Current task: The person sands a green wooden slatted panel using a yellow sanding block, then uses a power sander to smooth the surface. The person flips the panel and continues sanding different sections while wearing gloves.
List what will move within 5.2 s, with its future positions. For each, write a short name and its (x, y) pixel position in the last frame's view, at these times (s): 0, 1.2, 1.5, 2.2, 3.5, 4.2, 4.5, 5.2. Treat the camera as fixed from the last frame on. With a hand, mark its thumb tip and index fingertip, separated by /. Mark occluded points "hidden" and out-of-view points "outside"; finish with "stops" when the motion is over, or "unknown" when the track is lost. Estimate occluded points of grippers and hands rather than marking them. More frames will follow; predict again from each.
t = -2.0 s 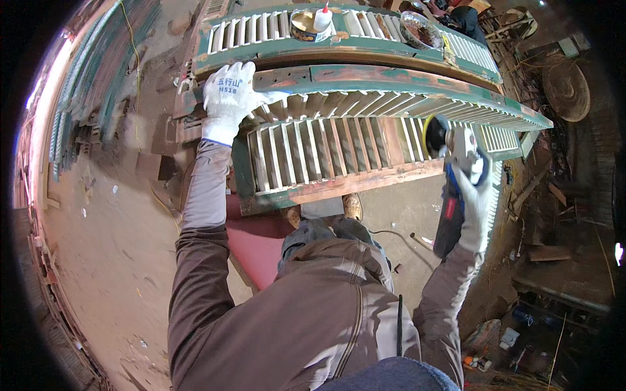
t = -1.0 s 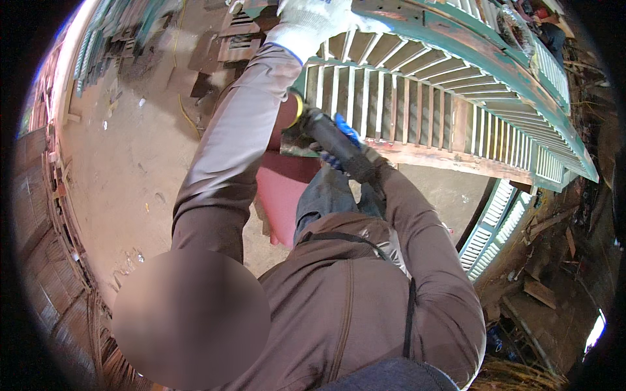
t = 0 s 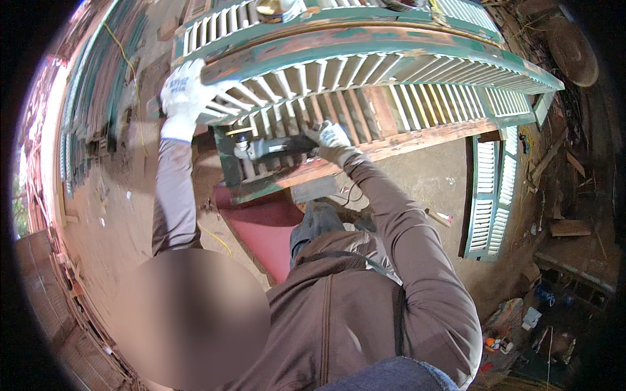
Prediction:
green louvered wooden shutter: (377, 65) (407, 55) (412, 62) (418, 53) (395, 44) (395, 38) (393, 41) (394, 43)
angle grinder with sanding disc: (276, 146) (265, 153) stops
yellow-handled putty knife: (436, 10) (436, 10) (436, 10) (426, 10) (454, 74) (461, 47) (466, 57) (459, 62)
left hand: (225, 84)/(198, 61) (256, 85)/(239, 55) (337, 54)/(317, 22) (340, 26)/(319, 32) (342, 21)/(337, 23) (342, 16)/(337, 23) (341, 21)/(334, 26) (340, 24)/(339, 25)
right hand: (314, 151)/(307, 129) (476, 62)/(481, 43) (477, 65)/(484, 47) (419, 19)/(429, 15) (442, 61)/(429, 49) (437, 46)/(422, 30) (443, 60)/(431, 44) (444, 61)/(427, 44)

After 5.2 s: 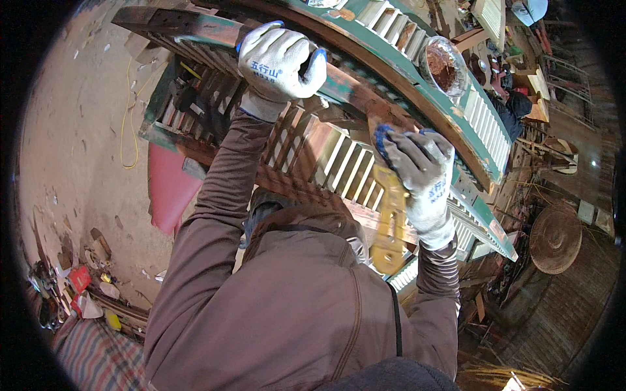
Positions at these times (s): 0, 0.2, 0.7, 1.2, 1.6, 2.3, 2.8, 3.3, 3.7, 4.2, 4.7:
green louvered wooden shutter: (352, 112) (351, 111) (356, 115) (357, 113) (357, 117) (352, 108) (397, 140) (399, 149) (391, 139) (387, 129) (393, 135)
yellow-handled putty knife: (388, 195) (404, 183) (412, 190) (422, 189) (434, 200) (416, 201) (459, 223) (475, 159) (479, 127) (482, 122) (486, 129)
left hand: (314, 50)/(312, 50) (316, 50)/(312, 51) (314, 52)/(312, 51) (315, 51)/(307, 50) (313, 49)/(313, 47) (309, 48)/(311, 48) (309, 43)/(308, 46) (295, 30)/(294, 37) (299, 14)/(290, 19) (295, 10)/(286, 6) (305, 19)/(296, 15)
right hand: (387, 173)/(386, 143) (395, 149)/(399, 120) (404, 162)/(408, 137) (407, 158)/(409, 129) (419, 166)/(423, 146) (396, 179)/(400, 155) (422, 195)/(423, 172) (465, 152)/(476, 140) (468, 130)/(468, 122) (466, 127)/(471, 117) (469, 130)/(471, 124)

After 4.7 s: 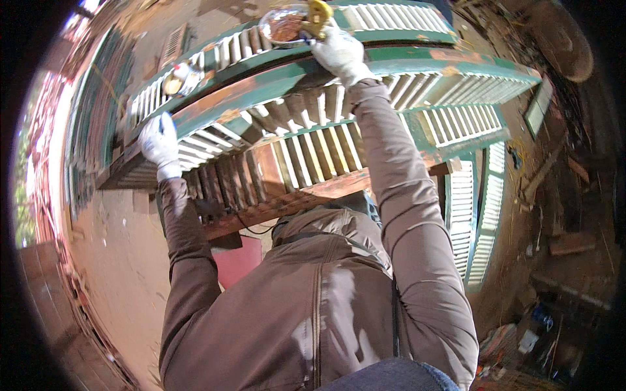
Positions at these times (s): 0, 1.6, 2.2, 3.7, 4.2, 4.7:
green louvered wooden shutter: (298, 103) (316, 94) (238, 116) (233, 120) stops
yellow-handled putty knife: (316, 20) (342, 25) (290, 18) (297, 30) (300, 35) (307, 37)
left hand: (165, 114)/(163, 116) (291, 74)/(288, 80) (323, 92)/(315, 89) (330, 83)/(316, 85) (329, 86)/(317, 85) (332, 90)/(318, 87)
right hand: (307, 37)/(311, 30) (312, 35)/(309, 35) (296, 29)/(295, 23) (304, 33)/(302, 30) (311, 35)/(306, 32) (312, 38)/(303, 38)

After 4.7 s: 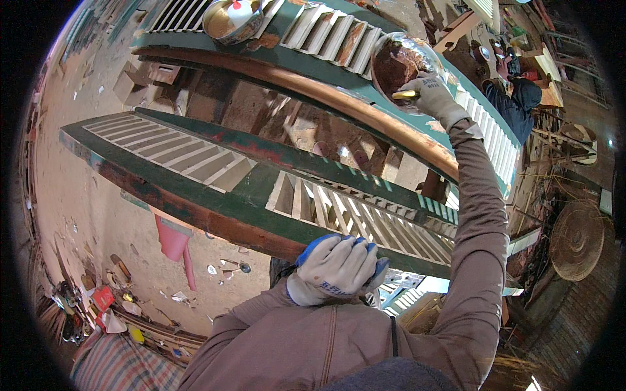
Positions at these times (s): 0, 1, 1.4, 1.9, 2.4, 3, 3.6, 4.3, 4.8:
green louvered wooden shutter: (257, 188) (273, 188) (390, 244) (385, 218) (447, 259) (471, 274) (469, 275) (471, 270) (471, 269)
yellow-handled putty knife: (406, 94) (461, 80) (515, 256) (518, 272) (515, 251) (499, 321) (497, 301) (506, 314) (506, 313)
left hand: (379, 263)/(371, 246) (375, 257)/(371, 245) (356, 235)/(351, 234) (347, 185)/(338, 179) (467, 246)/(481, 220) (473, 278)/(480, 262) (462, 280)/(477, 268) (459, 283)/(472, 270) (457, 282)/(472, 269)
right hand: (410, 100)/(402, 91) (436, 82)/(432, 74) (506, 234)/(512, 212) (522, 260)/(526, 250) (513, 246)/(515, 237) (507, 306)/(514, 306) (504, 299)/(512, 297) (508, 306)/(512, 303) (508, 304)/(513, 301)

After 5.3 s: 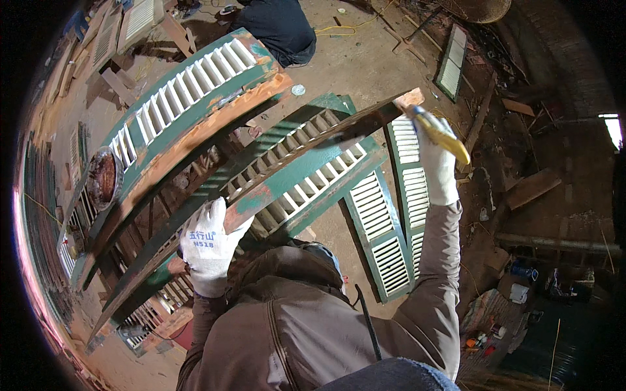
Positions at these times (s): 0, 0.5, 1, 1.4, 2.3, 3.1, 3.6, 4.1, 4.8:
green louvered wooden shutter: (233, 195) (229, 198) (228, 201) (206, 224) (212, 223) (220, 222) (220, 226) (222, 225) (220, 232)
yellow-handled putty knife: (435, 131) (453, 124) (459, 175) (446, 190) (399, 218) (452, 213) (435, 206) (411, 188) (407, 197)
left hand: (246, 220)/(219, 200) (247, 219)/(220, 200) (247, 220)/(220, 200) (250, 216)/(224, 208) (251, 215)/(224, 201) (257, 253)/(251, 221) (257, 254)/(260, 233) (255, 256)/(260, 233) (262, 256)/(265, 225)
right hand: (416, 123)/(415, 111) (433, 115)/(433, 105) (436, 154)/(439, 140) (429, 173)/(431, 162) (379, 194)/(383, 180) (432, 184)/(436, 171) (427, 170)/(436, 154) (416, 164)/(435, 143) (420, 158)/(434, 151)

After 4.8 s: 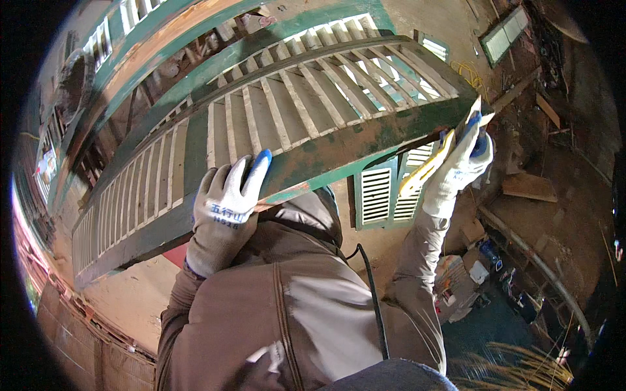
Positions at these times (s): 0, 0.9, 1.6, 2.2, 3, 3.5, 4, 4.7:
green louvered wooden shutter: (201, 156) (195, 156) (149, 157) (102, 160) (79, 182) (78, 218) (83, 233) (73, 262)
yellow-handled putty knife: (435, 159) (423, 238) (383, 84) outside (50, 152) (84, 109) (76, 128) (80, 306)
left hand: (251, 189)/(262, 153) (245, 188)/(264, 146) (253, 119)/(248, 101) (140, 121)/(103, 115) (152, 233)/(142, 226) (52, 250)/(51, 247) (52, 252)/(52, 246) (58, 252)/(56, 246)
right hand: (467, 128)/(483, 126) (428, 216)/(452, 206) (359, 52)/(383, 36) outside (52, 152)/(34, 155) (85, 109)/(79, 102) (73, 125)/(69, 111) (74, 296)/(67, 286)

